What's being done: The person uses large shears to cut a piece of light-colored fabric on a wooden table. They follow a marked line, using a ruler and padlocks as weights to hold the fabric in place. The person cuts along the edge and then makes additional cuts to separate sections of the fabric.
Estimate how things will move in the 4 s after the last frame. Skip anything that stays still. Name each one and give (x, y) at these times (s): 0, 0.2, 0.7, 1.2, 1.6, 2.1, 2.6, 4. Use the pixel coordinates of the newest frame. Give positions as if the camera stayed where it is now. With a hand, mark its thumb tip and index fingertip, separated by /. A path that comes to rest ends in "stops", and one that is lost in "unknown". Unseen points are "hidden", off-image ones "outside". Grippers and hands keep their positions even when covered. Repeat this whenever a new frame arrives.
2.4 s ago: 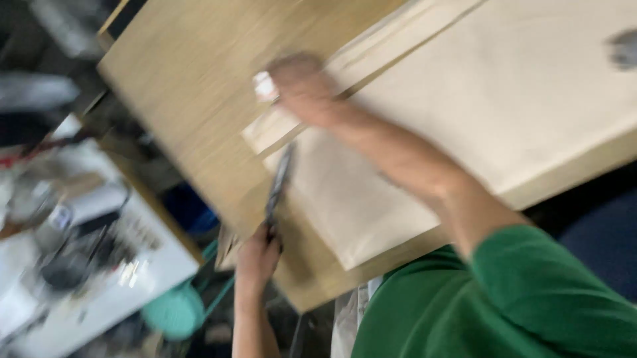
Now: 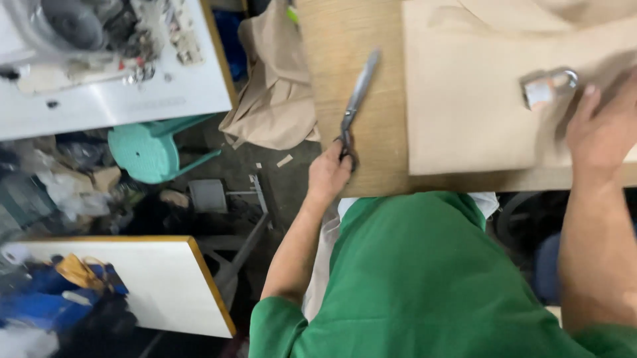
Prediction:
large black-handled shears: (351, 111) (353, 115) (315, 113) (508, 87) (592, 83) outside outside outside
long beige fabric offcut: (527, 14) (527, 14) (527, 14) (527, 14) (527, 14) (527, 14) outside outside
left hand: (348, 158)/(344, 153) (347, 159)/(342, 156) (328, 145)/(319, 141) (478, 135)/(485, 128) (552, 115)/(540, 94) (633, 16)/(596, 6) (624, 83)/(613, 88) outside

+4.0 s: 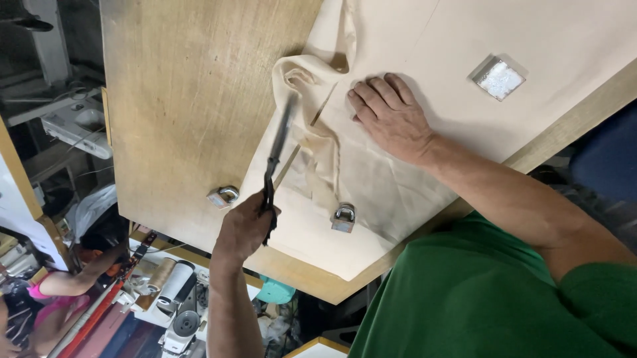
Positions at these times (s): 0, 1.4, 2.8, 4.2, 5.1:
large black-handled shears: (273, 164) (284, 127) (267, 63) (272, 56) (274, 97)
left hand: (278, 213)/(277, 207) (262, 180)/(262, 175) (196, 86)/(210, 72) (196, 64)/(214, 63) (220, 121)/(232, 115)
right hand: (351, 116)/(349, 93) (354, 124)/(356, 98) (359, 123)/(360, 96) (358, 125)/(359, 98) (360, 119)/(363, 95)

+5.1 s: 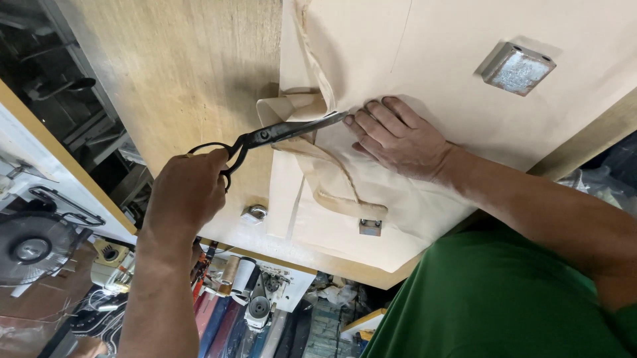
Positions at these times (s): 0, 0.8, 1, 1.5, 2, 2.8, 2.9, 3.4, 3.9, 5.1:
large black-handled shears: (261, 137) (268, 144) (271, 147) (277, 147) (279, 148) (293, 149) (293, 149) (301, 153) (310, 156) (328, 160)
left hand: (212, 180)/(224, 167) (226, 185)/(238, 171) (232, 191)/(242, 174) (243, 191)/(250, 182) (246, 191)/(251, 189) (262, 194)/(265, 195) (263, 195)/(268, 195) (275, 197)/(283, 188) (288, 201)/(295, 188) (315, 205)/(323, 193)
right hand: (352, 145)/(350, 120) (352, 145)/(349, 120) (353, 146)/(348, 120) (373, 148)/(369, 120) (383, 140)/(379, 109) (382, 141)/(378, 109) (382, 141)/(379, 109) (382, 141)/(378, 109) (382, 142)/(377, 109) (393, 127)/(394, 93)

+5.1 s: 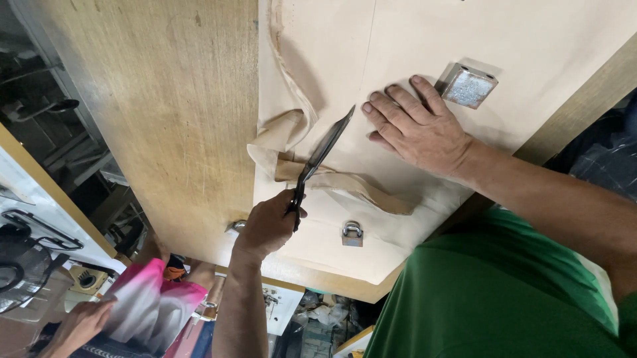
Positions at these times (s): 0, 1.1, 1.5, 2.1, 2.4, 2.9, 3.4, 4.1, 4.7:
large black-handled shears: (309, 170) (325, 167) (331, 167) (339, 164) (342, 161) (341, 158) (341, 157) (348, 148) (356, 136)
left hand: (297, 214)/(305, 202) (321, 213)/(326, 198) (330, 212)/(334, 197) (341, 210)/(345, 195) (345, 211)/(349, 196) (334, 209)/(344, 198) (336, 207)/(344, 202) (341, 199)/(354, 188) (360, 187)/(363, 175)
right hand: (366, 137)/(364, 106) (367, 136)/(366, 107) (367, 137)/(365, 106) (368, 137)/(364, 109) (377, 128)/(376, 100) (385, 87)/(385, 43) (382, 82)/(386, 45) (381, 79)/(387, 44) (387, 79)/(384, 40)

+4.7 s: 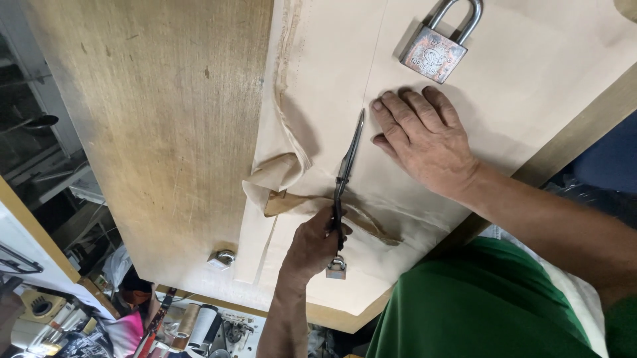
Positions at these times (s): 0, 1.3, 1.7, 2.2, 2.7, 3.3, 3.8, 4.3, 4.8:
large black-handled shears: (343, 179) (350, 153) (351, 150) (355, 134) (360, 116) (364, 99) (367, 80) (288, 53) (324, 261)
left hand: (346, 228)/(349, 215) (352, 208)/(358, 191) (352, 205)/(361, 190) (358, 193)/(364, 182) (360, 181)/(368, 168) (366, 166)/(372, 156) (376, 153)/(375, 136) (308, 123)/(308, 129) (357, 286)/(347, 270)
right hand: (374, 136)/(373, 105) (402, 31)/outside (402, 31)/outside (406, 28)/outside (415, 25)/outside (414, 24)/outside (414, 17)/outside (545, 64)/(553, 12) (491, 198)/(485, 183)

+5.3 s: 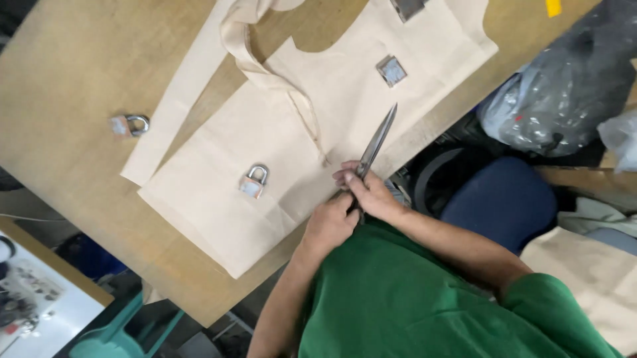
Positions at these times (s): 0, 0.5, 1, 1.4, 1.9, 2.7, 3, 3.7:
large black-handled shears: (362, 169) (447, 111) (528, 3) outside outside outside outside outside
long beige fabric offcut: (237, 30) (237, 30) (237, 30) (242, 38) outside outside outside outside
yellow ruler: (553, 7) (553, 7) (553, 7) (553, 7) (553, 7) (553, 7) (553, 7) outside
left hand: (357, 209)/(353, 203) (343, 213)/(345, 200) (348, 159)/(317, 152) (309, 114)/(268, 106) (223, 55)/(206, 52) outside outside (403, 82)/(400, 74)
right hand: (349, 175)/(343, 164) (432, 134)/(431, 133) (517, 12)/(533, 7) outside outside outside outside outside

